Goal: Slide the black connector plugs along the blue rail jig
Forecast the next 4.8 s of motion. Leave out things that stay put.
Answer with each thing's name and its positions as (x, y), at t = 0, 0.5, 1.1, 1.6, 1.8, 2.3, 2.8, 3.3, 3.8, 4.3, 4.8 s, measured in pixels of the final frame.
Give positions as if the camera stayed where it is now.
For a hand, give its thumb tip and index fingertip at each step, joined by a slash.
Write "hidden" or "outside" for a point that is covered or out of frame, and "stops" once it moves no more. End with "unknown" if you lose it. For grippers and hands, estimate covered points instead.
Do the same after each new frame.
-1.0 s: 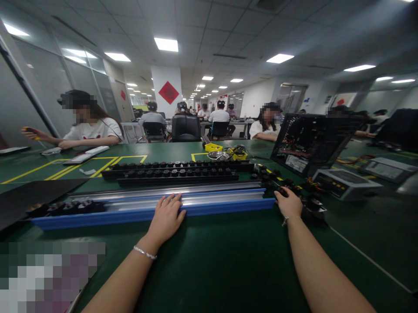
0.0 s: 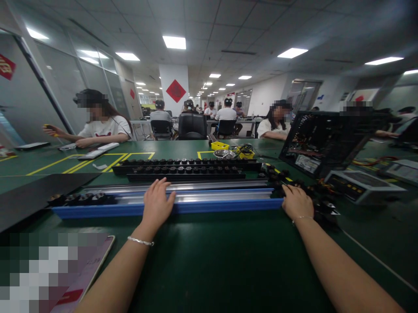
black connector plug: (109, 199) (102, 197) (103, 197) (102, 197) (102, 198) (106, 197) (110, 198) (114, 197) (118, 197) (122, 197) (126, 197)
left hand: (173, 191)/(170, 184) (112, 195)/(95, 194) (112, 195)/(99, 196) (111, 194)/(101, 195) (112, 195)/(101, 196) (116, 195)/(106, 196) (118, 195)/(110, 196) (122, 195)/(113, 195) unknown
right hand: (285, 196)/(282, 187) (256, 193)/(251, 188) (249, 195)/(242, 189) stops

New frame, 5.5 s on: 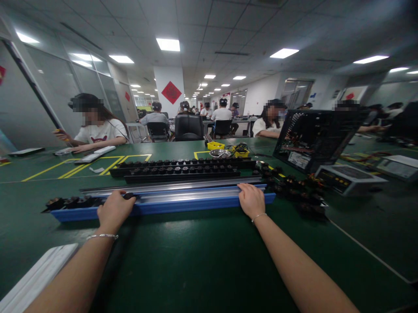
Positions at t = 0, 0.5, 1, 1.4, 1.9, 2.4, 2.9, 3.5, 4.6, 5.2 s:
black connector plug: (129, 197) (131, 197) (133, 196) (135, 197) (136, 196) (139, 196) (140, 196) (140, 196) (145, 196) (149, 196)
left hand: (135, 195)/(126, 194) (138, 195)/(129, 194) (139, 195)/(130, 193) (140, 195)/(132, 193) (142, 195)/(134, 193) (145, 195)/(136, 193) (145, 195)/(137, 192) (146, 195)/(137, 192) (150, 195)/(144, 193) (155, 195)/(148, 192)

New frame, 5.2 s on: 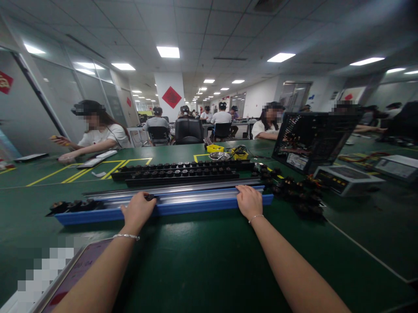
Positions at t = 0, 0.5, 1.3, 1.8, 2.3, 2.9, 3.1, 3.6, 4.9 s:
black connector plug: (150, 198) (151, 198) (155, 197) (157, 198) (159, 197) (160, 198) (161, 198) (162, 198) (167, 198)
left hand: (155, 198)/(149, 195) (155, 198)/(150, 196) (160, 197)/(154, 196) (161, 197)/(156, 196) (163, 197)/(158, 196) (164, 197)/(160, 195) (165, 197)/(161, 196) (164, 197)/(160, 195) (172, 197)/(165, 193)

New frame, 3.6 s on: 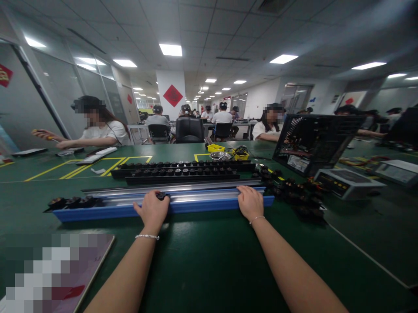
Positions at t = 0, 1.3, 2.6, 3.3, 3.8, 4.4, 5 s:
black connector plug: (162, 197) (168, 197) (170, 196) (171, 197) (173, 198) (175, 198) (178, 198)
left hand: (165, 196)/(160, 194) (172, 195)/(165, 192) (174, 196)/(167, 194) (174, 198)/(167, 197) (176, 198)/(169, 197) (178, 199)/(172, 198) (179, 199)/(173, 198)

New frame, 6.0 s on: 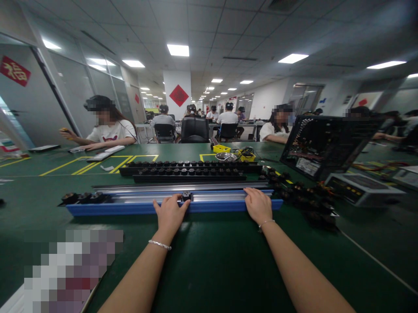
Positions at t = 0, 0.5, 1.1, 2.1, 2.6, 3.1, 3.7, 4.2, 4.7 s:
black connector plug: (187, 197) (188, 197) (190, 197) (194, 196) (196, 196) (197, 196) (199, 196) stops
left hand: (188, 200)/(182, 197) (189, 200)/(183, 197) (191, 201)/(185, 197) (195, 204)/(190, 198) (196, 205)/(191, 197) (198, 206)/(193, 197) (200, 207)/(194, 198) stops

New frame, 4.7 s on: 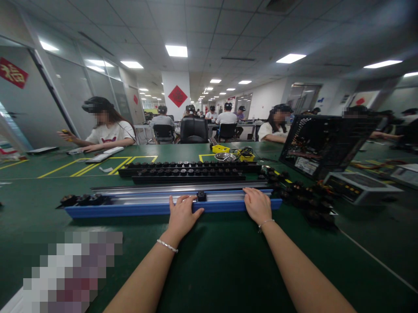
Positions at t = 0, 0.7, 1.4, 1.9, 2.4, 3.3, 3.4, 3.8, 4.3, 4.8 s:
black connector plug: (201, 197) (202, 196) (203, 196) (203, 196) (206, 195) (208, 195) (208, 195) (209, 195) (212, 195) (215, 195)
left hand: (201, 209)/(197, 198) (202, 209)/(198, 198) (203, 209)/(198, 198) (203, 210)/(199, 198) (204, 211)/(202, 199) stops
right hand: (247, 195)/(243, 190) (247, 195)/(243, 189) (247, 195)/(243, 190) (247, 195)/(243, 189) (243, 195)/(240, 188) (209, 197)/(206, 190) (208, 198)/(206, 190) (208, 196)/(207, 191) (211, 196)/(212, 188) (215, 196)/(215, 189)

